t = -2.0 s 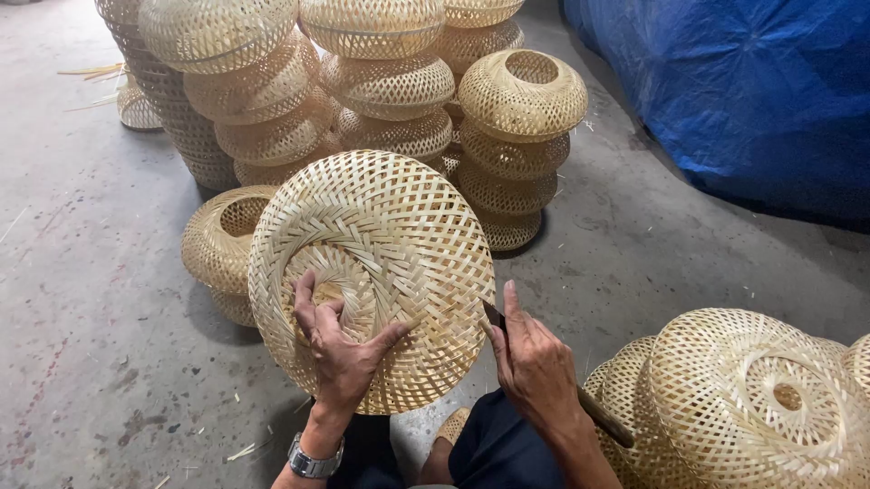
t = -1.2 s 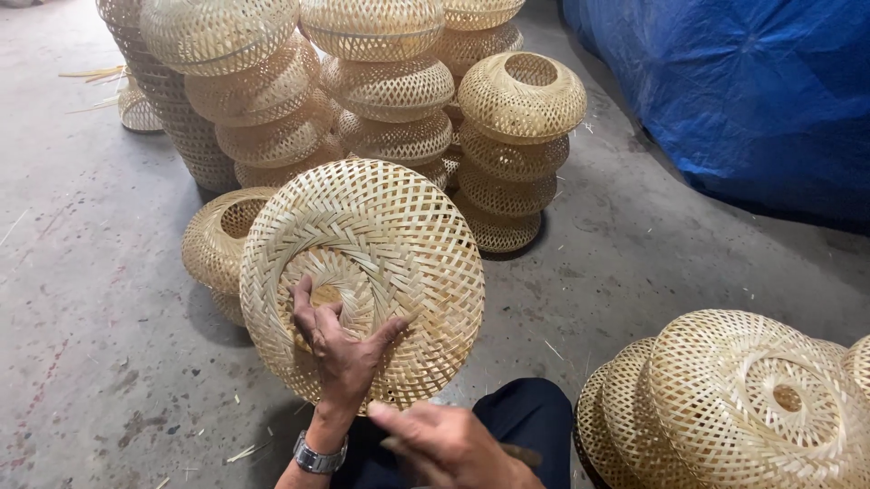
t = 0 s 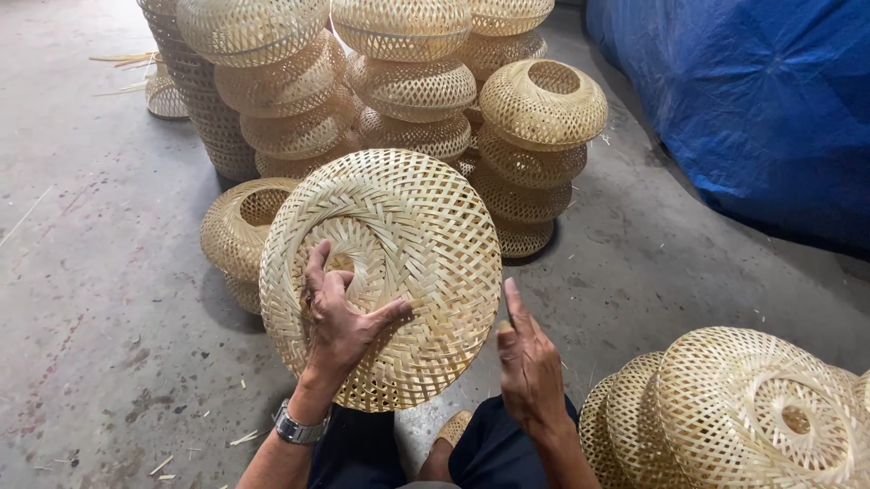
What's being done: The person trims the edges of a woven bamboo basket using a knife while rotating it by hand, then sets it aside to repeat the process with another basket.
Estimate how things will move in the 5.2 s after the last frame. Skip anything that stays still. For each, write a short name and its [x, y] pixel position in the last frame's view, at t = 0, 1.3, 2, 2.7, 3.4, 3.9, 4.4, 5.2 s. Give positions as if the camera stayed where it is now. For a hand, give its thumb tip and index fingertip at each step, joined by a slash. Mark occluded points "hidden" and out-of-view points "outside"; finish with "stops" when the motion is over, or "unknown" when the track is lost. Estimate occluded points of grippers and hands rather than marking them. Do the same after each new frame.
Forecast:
round woven bamboo basket: [381, 278] [365, 278] [359, 270] [376, 271] [375, 277] [392, 294] [375, 285] [375, 281]
long-handled knife: hidden [493, 359] [513, 364] [534, 371] [547, 368] [535, 371] [551, 370] [547, 361]
left hand: [407, 305]/[354, 282] [415, 309]/[350, 280] [422, 310]/[353, 281] [426, 313]/[365, 283] [423, 310]/[365, 282] [421, 315]/[372, 283] [418, 310]/[362, 278] [418, 307]/[361, 273]
right hand: [505, 328]/[509, 284] [457, 337]/[459, 295] [464, 335]/[479, 284] [471, 344]/[459, 307] [478, 335]/[487, 282] [475, 335]/[466, 296] [482, 343]/[482, 293] [473, 337]/[450, 299]

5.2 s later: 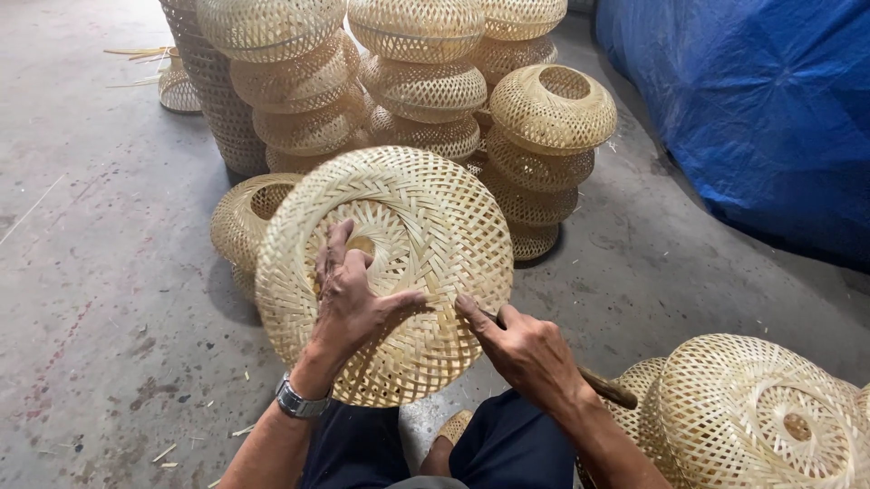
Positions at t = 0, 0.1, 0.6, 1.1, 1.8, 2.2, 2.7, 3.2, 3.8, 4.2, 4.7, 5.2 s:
round woven bamboo basket: [385, 274] [393, 282] [388, 280] [377, 271] [369, 271] [369, 270] [363, 263] [360, 260] [384, 288] [381, 271] [401, 285] [403, 278]
long-handled knife: [555, 359] [553, 356] [568, 357] [487, 394] [481, 366] [516, 354] [552, 351] [551, 347] [564, 349] [577, 361] [515, 378] [515, 388]
left hand: [427, 301]/[370, 266] [425, 303]/[376, 267] [417, 293]/[365, 271] [414, 298]/[365, 295] [419, 308]/[362, 301] [419, 308]/[363, 295] [419, 304]/[363, 286] [420, 304]/[362, 281] [418, 317]/[373, 281] [408, 318]/[370, 278] [388, 300]/[364, 284] [387, 296]/[361, 280]
right hand: [480, 333]/[460, 294] [476, 336]/[460, 297] [542, 303]/[550, 269] [466, 321]/[486, 278] [449, 308]/[454, 274] [465, 323]/[473, 270] [473, 324]/[463, 275] [477, 325]/[475, 268] [497, 334]/[464, 304] [549, 296]/[557, 263] [485, 328]/[498, 294] [495, 338]/[502, 302]

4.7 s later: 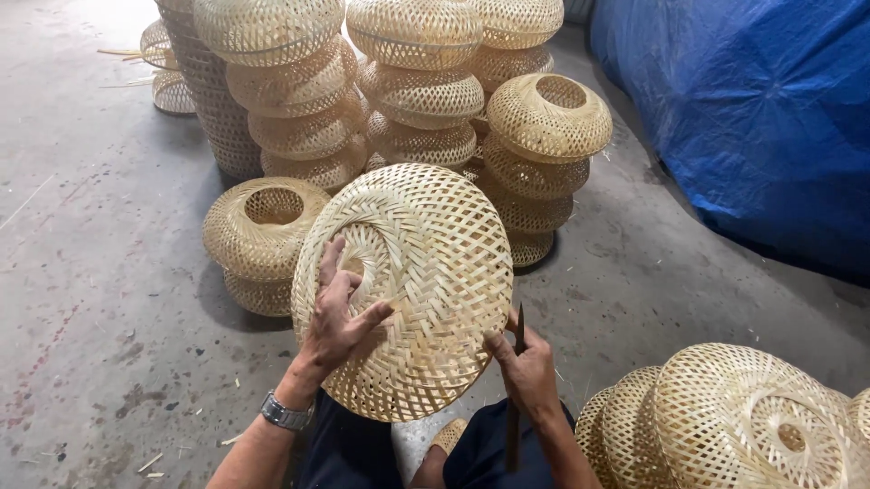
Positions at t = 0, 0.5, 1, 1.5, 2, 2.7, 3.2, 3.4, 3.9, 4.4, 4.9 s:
round woven bamboo basket: [402, 291] [404, 284] [395, 270] [388, 273] [391, 278] [409, 271] [404, 268] [403, 270] [402, 250] [416, 261] [393, 267]
long-handled knife: [515, 386] [516, 396] [538, 363] [541, 362] [544, 358] [532, 368] [534, 367] [532, 370] [527, 387] [499, 404] [531, 376]
left hand: [389, 307]/[365, 289] [388, 302]/[361, 286] [400, 313]/[355, 282] [403, 317]/[358, 283] [405, 319]/[359, 285] [405, 306]/[367, 279] [409, 314]/[365, 285] [410, 318]/[363, 289] [415, 354]/[364, 295] [434, 315]/[376, 277] [422, 332]/[365, 283]
right hand: [486, 335]/[498, 301] [496, 345]/[504, 309] [494, 319]/[505, 297] [486, 328]/[499, 308] [490, 339]/[500, 314] [491, 331]/[518, 284] [482, 337]/[503, 309] [479, 342]/[497, 321] [503, 352]/[528, 303] [474, 357]/[488, 329] [495, 327]/[525, 292]

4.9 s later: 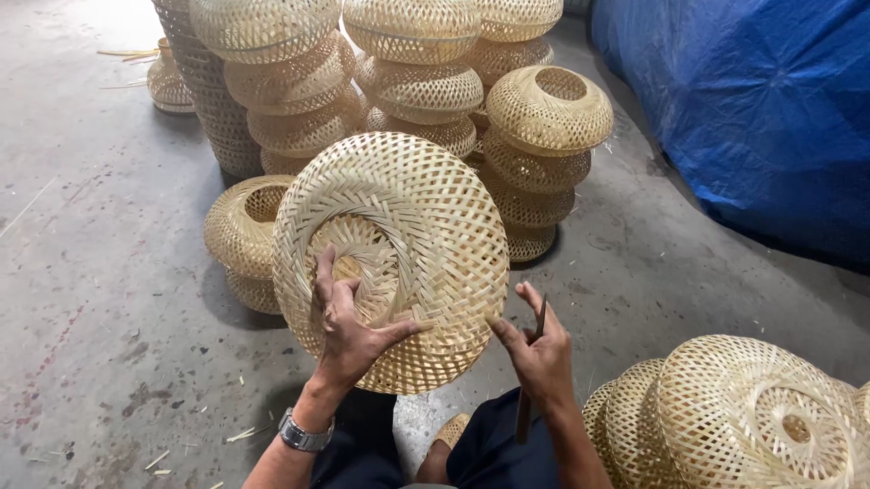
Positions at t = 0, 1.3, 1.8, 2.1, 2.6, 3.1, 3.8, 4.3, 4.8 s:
long-handled knife: [531, 369] [532, 378] [517, 357] [516, 362] [562, 382] [521, 370] [549, 335] [557, 338] [560, 341]
left hand: [422, 327]/[364, 279] [407, 316]/[353, 285] [417, 323]/[351, 293] [417, 323]/[354, 294] [400, 321]/[346, 289] [407, 336]/[353, 290] [406, 314]/[360, 269] [410, 309]/[364, 256] [414, 306]/[368, 251]
right hand: [494, 321]/[525, 286] [515, 325]/[524, 295] [477, 323]/[501, 272] [472, 319]/[479, 277] [572, 304]/[584, 275] [476, 324]/[501, 278] [487, 325]/[483, 301] [498, 334]/[489, 307] [504, 333]/[494, 301]

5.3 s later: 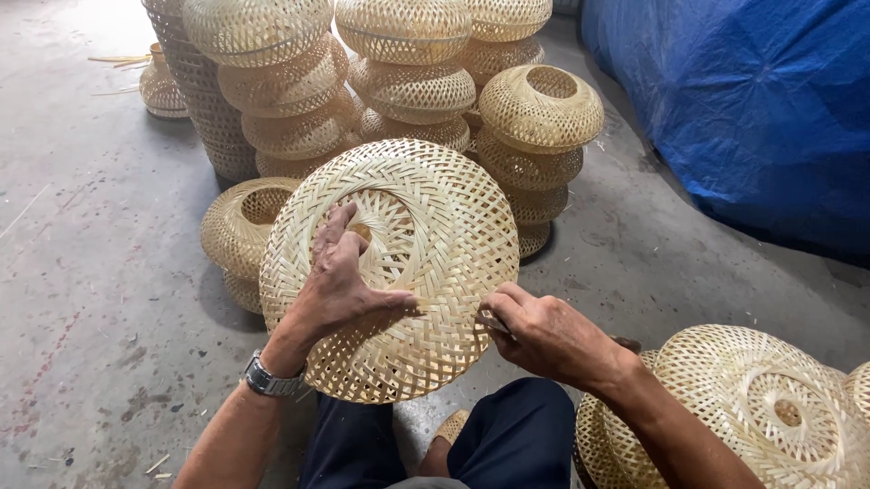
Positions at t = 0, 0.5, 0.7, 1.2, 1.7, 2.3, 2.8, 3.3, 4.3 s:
round woven bamboo basket: [390, 269] [392, 267] [393, 265] [379, 237] [356, 235] [343, 239] [367, 251] [383, 267] [401, 274]
long-handled knife: [557, 334] [555, 333] [553, 334] [547, 347] [516, 371] [507, 358] [509, 365] [566, 352] [578, 364]
left hand: [411, 305]/[367, 247] [414, 305]/[371, 250] [416, 302]/[373, 248] [414, 289]/[358, 255] [417, 300]/[348, 264] [426, 303]/[354, 275] [423, 300]/[359, 273] [405, 307]/[361, 268] [394, 326]/[372, 273]
right hand: [491, 329]/[487, 306] [493, 331]/[494, 315] [498, 331]/[494, 309] [520, 313]/[519, 281] [479, 309]/[499, 261] [477, 308]/[484, 270] [469, 323]/[469, 293] [489, 332]/[492, 275] [565, 282]/[579, 249]

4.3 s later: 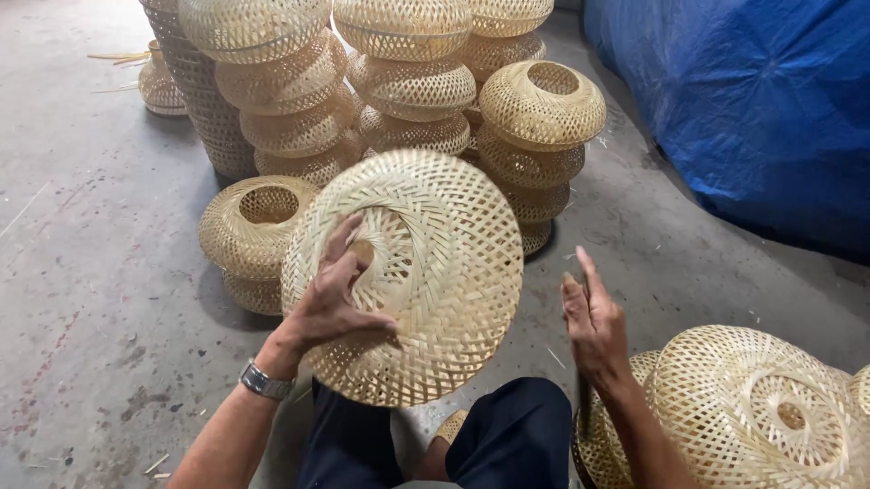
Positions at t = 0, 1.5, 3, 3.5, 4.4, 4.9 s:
round woven bamboo basket: [402, 277] [442, 257] [396, 223] [400, 231] [392, 237] [407, 236]
long-handled knife: [582, 367] [550, 342] [528, 309] [523, 314] [590, 323] [525, 304]
left hand: [395, 330]/[373, 276] [432, 271]/[395, 257] [415, 263]/[363, 242] [417, 264]/[363, 250] [396, 259]/[347, 247] [382, 257]/[359, 240]
right hand: [568, 284]/[582, 250] [503, 310]/[517, 287] [494, 273]/[516, 231] [491, 268]/[497, 232] [608, 256]/[626, 228] [489, 282]/[509, 229]

